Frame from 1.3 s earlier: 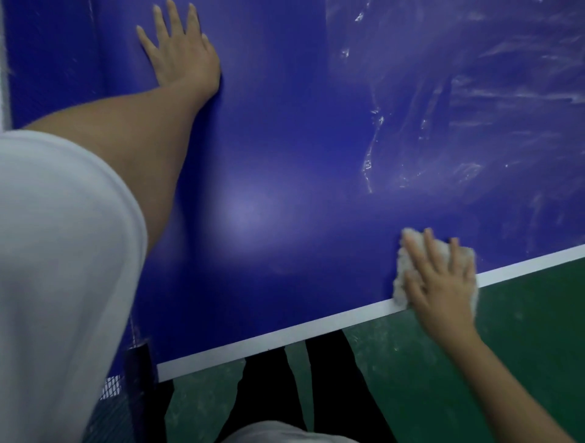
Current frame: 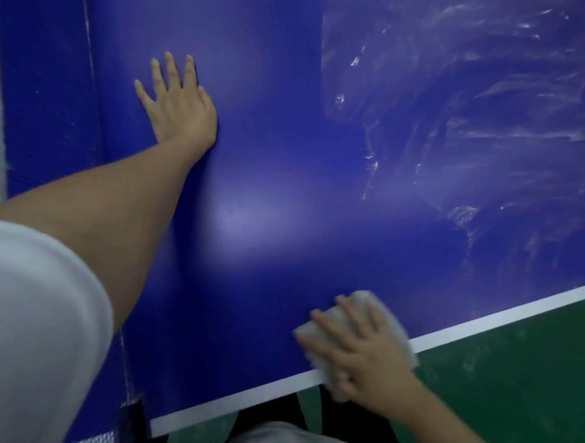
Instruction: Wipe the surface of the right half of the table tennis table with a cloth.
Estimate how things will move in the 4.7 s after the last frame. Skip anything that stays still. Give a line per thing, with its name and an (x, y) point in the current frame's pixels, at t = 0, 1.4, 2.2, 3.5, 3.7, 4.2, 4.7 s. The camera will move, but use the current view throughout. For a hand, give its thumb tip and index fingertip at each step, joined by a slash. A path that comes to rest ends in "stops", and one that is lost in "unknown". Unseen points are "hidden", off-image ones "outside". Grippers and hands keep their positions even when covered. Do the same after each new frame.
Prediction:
light gray cloth: (358, 342) (400, 92) outside (408, 114) (424, 41) (313, 292) (355, 264)
left hand: (196, 86)/(182, 54) (196, 87)/(181, 56) (199, 88)/(181, 61) (195, 87)/(180, 62) (191, 90)/(180, 62) (195, 85)/(182, 55) (263, 133)/(260, 107)
right hand: (336, 373)/(299, 329) (375, 92)/(367, 62) outside (384, 126)/(371, 96) (402, 40)/(399, 15) (312, 323)/(275, 302) (326, 282)/(306, 245)

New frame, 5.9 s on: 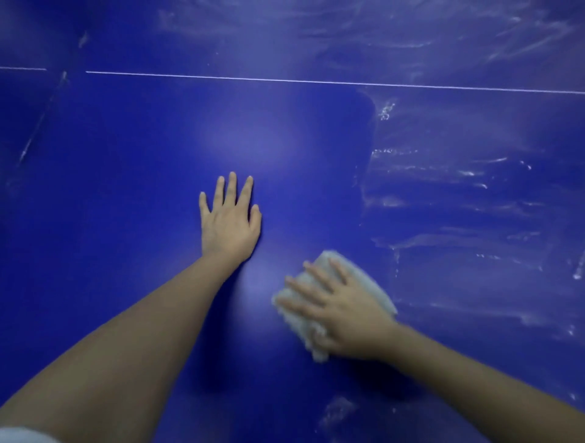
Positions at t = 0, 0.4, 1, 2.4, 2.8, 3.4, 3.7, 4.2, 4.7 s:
light gray cloth: (333, 305) (363, 160) (421, 97) (362, 411) (340, 424) outside outside outside (427, 410)
left hand: (253, 204)/(246, 177) (255, 203)/(248, 178) (258, 202)/(247, 177) (254, 203)/(247, 175) (256, 222)/(257, 196) (270, 301)/(271, 266) (270, 303)/(271, 267) (270, 303)/(272, 268) (276, 297)/(269, 269)
right hand: (314, 332)/(287, 299) (338, 162)/(332, 135) (398, 93)/(399, 75) (344, 442)/(311, 399) outside/(291, 381) outside outside outside/(328, 434) (404, 438)/(377, 377)

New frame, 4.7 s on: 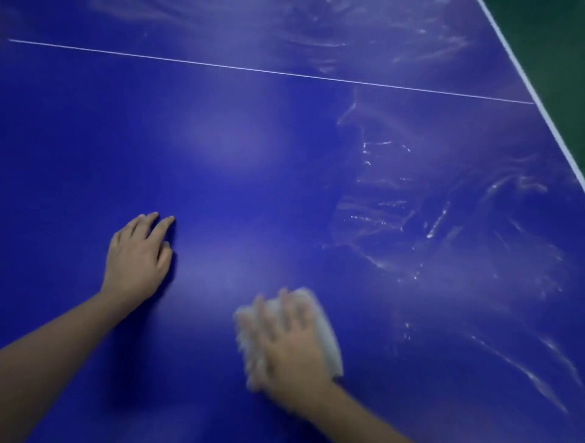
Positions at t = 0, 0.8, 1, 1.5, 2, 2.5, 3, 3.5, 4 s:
light gray cloth: (288, 340) (326, 268) (352, 145) (310, 141) (406, 160) (424, 180) (383, 399) (360, 379) (467, 439)
left hand: (163, 244)/(164, 223) (260, 187)/(254, 165) (260, 185)/(253, 165) (268, 182)/(255, 165) (267, 182)/(255, 165) (258, 185)/(253, 163) (262, 188)/(258, 168) (306, 271)/(313, 245) (309, 273)/(313, 245)
right hand: (261, 360)/(252, 316) (322, 292)/(291, 275) (334, 146)/(319, 133) (287, 139)/(284, 117) (383, 157)/(377, 139) (402, 177)/(397, 156) (362, 425)/(332, 374) (326, 375)/(327, 330) (432, 427)/(427, 372)

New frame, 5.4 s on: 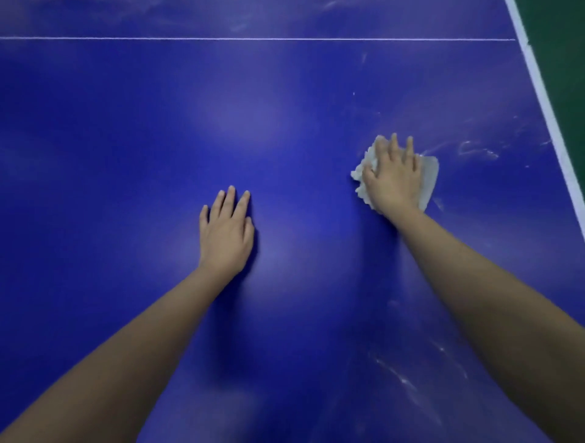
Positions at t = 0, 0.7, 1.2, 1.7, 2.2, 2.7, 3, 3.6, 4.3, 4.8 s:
light gray cloth: (396, 176) (392, 110) (370, 71) (367, 221) (491, 121) (375, 371) (442, 302) (386, 442) (276, 434) (507, 438)
left hand: (244, 216)/(243, 191) (276, 172)/(261, 146) (273, 173)/(260, 147) (273, 174)/(260, 148) (272, 172)/(260, 146) (275, 170)/(261, 146) (279, 191)/(270, 165) (312, 287)/(318, 254) stops
right hand: (368, 166)/(382, 142) (365, 98)/(379, 77) (344, 69)/(346, 50) (346, 238)/(329, 204) (465, 113)/(472, 90) (361, 403)/(333, 359) (407, 294)/(405, 256) outside/(341, 396) outside/(227, 419) (478, 397)/(504, 365)

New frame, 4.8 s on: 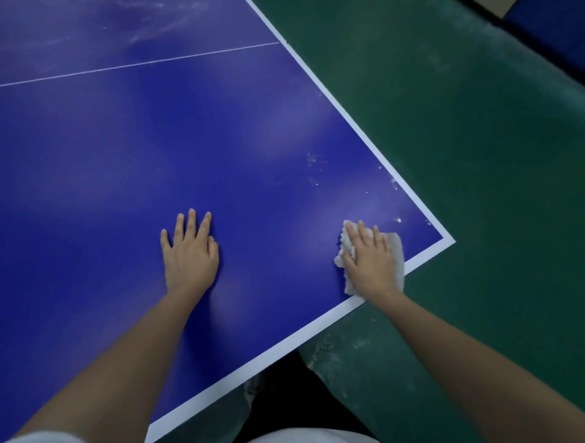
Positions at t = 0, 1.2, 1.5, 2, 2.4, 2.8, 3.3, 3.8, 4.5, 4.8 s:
light gray cloth: (370, 259) (334, 185) (329, 153) (295, 86) (256, 135) (301, 76) (381, 213) (371, 212) (418, 200) (404, 219)
left hand: (207, 237)/(203, 212) (234, 165)/(218, 150) (233, 169)/(218, 153) (238, 158)/(218, 153) (236, 161)/(218, 156) (238, 160)/(218, 154) (234, 165)/(219, 151) (299, 241)/(281, 227) (331, 249)/(306, 242) (333, 242)/(305, 241)
right hand: (346, 247)/(350, 220) (325, 194)/(309, 176) (314, 155)/(301, 137) (279, 82)/(274, 72) (243, 145)/(225, 128) (286, 75)/(279, 61) (383, 230)/(351, 217) (361, 222)/(336, 212) (402, 211)/(386, 196) (413, 233)/(384, 236)

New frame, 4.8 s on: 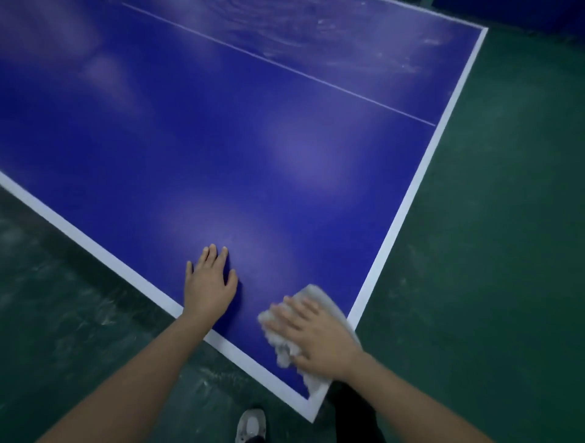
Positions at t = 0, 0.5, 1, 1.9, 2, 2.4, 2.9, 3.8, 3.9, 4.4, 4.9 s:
light gray cloth: (307, 336) (368, 254) (396, 179) (388, 82) (386, 91) (314, 72) (345, 78) (339, 61) (335, 60) (317, 54) (402, 97)
left hand: (231, 267)/(221, 244) (245, 257)/(232, 257) (298, 198)/(273, 193) (331, 106)/(317, 100) (327, 102)/(313, 97) (304, 88)/(289, 84) (307, 83)/(290, 87) (305, 87)/(289, 86) (303, 90)/(289, 86) (302, 90)/(289, 84) (306, 85)/(293, 81)
right hand: (293, 354)/(271, 320) (356, 263)/(332, 243) (379, 184)/(364, 164) (377, 83)/(361, 79) (378, 97)/(359, 96) (312, 81)/(295, 78) (353, 87)/(336, 88) (340, 74)/(323, 69) unknown

